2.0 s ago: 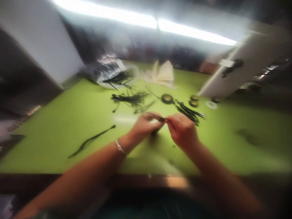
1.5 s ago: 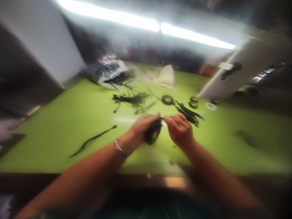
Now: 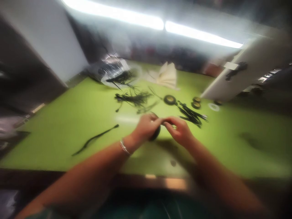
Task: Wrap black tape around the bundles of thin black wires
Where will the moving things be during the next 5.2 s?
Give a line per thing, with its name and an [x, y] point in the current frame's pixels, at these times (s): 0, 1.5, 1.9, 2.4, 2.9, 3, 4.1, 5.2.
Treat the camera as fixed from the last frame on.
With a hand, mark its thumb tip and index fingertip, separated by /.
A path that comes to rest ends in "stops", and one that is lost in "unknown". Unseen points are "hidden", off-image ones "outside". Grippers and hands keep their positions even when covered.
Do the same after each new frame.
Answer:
left hand: [164, 118]/[162, 125] [167, 122]/[164, 124] [166, 122]/[166, 122] [164, 118]/[163, 124] [169, 124]/[167, 122] [169, 124]/[168, 122] [164, 117]/[161, 122] [166, 116]/[164, 124]

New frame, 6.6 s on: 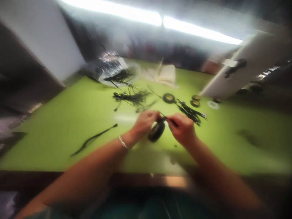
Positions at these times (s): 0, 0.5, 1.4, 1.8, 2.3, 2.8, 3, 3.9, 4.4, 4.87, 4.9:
black tape roll: [156, 131] [162, 126] [167, 123] [157, 129] [159, 132] [154, 131] [156, 131] [154, 130] [155, 130] [151, 128] [151, 128]
left hand: [161, 112]/[162, 120] [162, 117]/[163, 112] [163, 118]/[164, 113] [166, 122]/[168, 120] [165, 116]/[164, 121] [164, 116]/[161, 122] [163, 114]/[162, 121] [166, 122]/[163, 122] [164, 113]/[164, 122] [163, 118]/[161, 122] [163, 119]/[161, 122]

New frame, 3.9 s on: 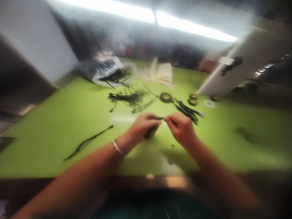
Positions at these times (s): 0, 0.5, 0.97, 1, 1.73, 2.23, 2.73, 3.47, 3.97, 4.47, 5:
thin black wire bundle: [162, 119] [161, 117] [159, 119] [159, 120] [162, 117] [160, 118] [162, 117] [160, 119] [160, 119] [160, 120] [160, 127]
left hand: [162, 122]/[160, 122] [160, 113]/[161, 122] [160, 118]/[157, 122] [160, 119]/[158, 122] [159, 118]/[160, 122] [160, 119]/[157, 122] [163, 120]/[165, 117] [160, 117]/[160, 120] unknown
right hand: [166, 119]/[165, 123] [164, 119]/[164, 120] [161, 122]/[160, 124] [161, 123]/[160, 126] [166, 119]/[163, 117] [160, 123]/[158, 120] [165, 119]/[160, 119] [164, 120]/[162, 120] [162, 122]/[159, 123] [162, 122]/[161, 125] [162, 130]/[166, 135]

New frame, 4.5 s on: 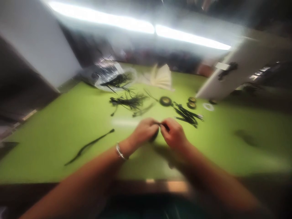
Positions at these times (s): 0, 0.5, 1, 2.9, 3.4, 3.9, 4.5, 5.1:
black tape roll: [153, 134] hidden hidden hidden hidden [152, 140] [150, 142] [147, 143]
thin black wire bundle: [160, 123] [160, 131] [159, 132] hidden [166, 116] [162, 125] [164, 118] [160, 115]
left hand: [157, 125]/[162, 127] [157, 132]/[161, 136] [156, 133]/[157, 139] unknown
right hand: [162, 125]/[162, 128] [163, 133]/[167, 138] [162, 136]/[170, 140] [185, 171]/[175, 170] [171, 117]/[165, 111] [165, 128]/[161, 114] [166, 121]/[168, 108] [160, 124]/[159, 112]

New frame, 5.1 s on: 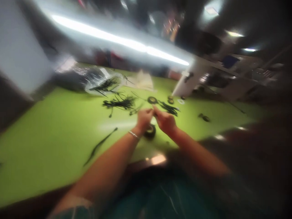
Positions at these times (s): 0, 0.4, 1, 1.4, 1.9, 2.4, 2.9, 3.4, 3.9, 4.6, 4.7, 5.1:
black tape roll: [149, 131] [149, 131] [148, 129] [151, 125] [155, 124] [152, 119] [151, 120] [153, 119] [159, 113] [156, 117] stops
thin black wire bundle: [153, 110] [161, 111] [153, 125] [157, 122] [165, 115] [162, 103] [170, 111] stops
thin black wire bundle: hidden hidden hidden hidden hidden hidden [137, 108] [140, 106] [149, 109] stops
left hand: [156, 109]/[154, 116] [155, 113]/[152, 113] [150, 126]/[151, 127] [153, 121]/[154, 121] [157, 120]/[159, 119] [150, 117]/[153, 116] [134, 109]/[139, 109] [139, 104]/[140, 106] [151, 109]/[150, 109] [154, 112]/[154, 112] [153, 113]/[154, 113] [151, 112]/[152, 116]
right hand: [156, 115]/[154, 107] [160, 111]/[163, 115] [155, 126]/[154, 127] [160, 120]/[160, 125] [166, 115]/[168, 120] [156, 104]/[157, 110] [152, 114]/[152, 120] [154, 113]/[155, 118] [156, 110]/[158, 113] [156, 115]/[153, 114] stops

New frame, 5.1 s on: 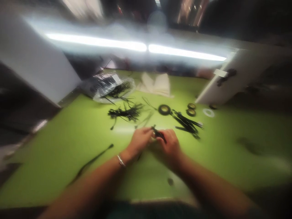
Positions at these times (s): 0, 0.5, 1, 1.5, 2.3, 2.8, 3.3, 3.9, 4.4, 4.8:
black tape roll: [158, 139] [160, 139] [161, 140] [160, 144] [156, 145] [156, 144] [158, 145] [159, 146] [160, 143] [159, 147]
thin black wire bundle: [153, 129] [154, 131] [155, 133] [156, 134] [157, 132] [157, 131] [158, 132] [159, 132] [158, 132] [159, 134]
left hand: [155, 131]/[155, 136] [155, 133]/[156, 137] [155, 133]/[156, 140] [156, 136]/[157, 137] [153, 132]/[156, 133] [153, 132]/[157, 133] [156, 131]/[156, 125] [156, 137]/[159, 137] [159, 138]/[159, 127] [160, 136]/[159, 126]
right hand: [158, 139]/[157, 135] [160, 134]/[160, 130] [162, 130]/[160, 131] [161, 132]/[160, 132] [154, 139]/[152, 136] [154, 138]/[151, 135] [158, 134]/[156, 136] [159, 132]/[158, 137] stops

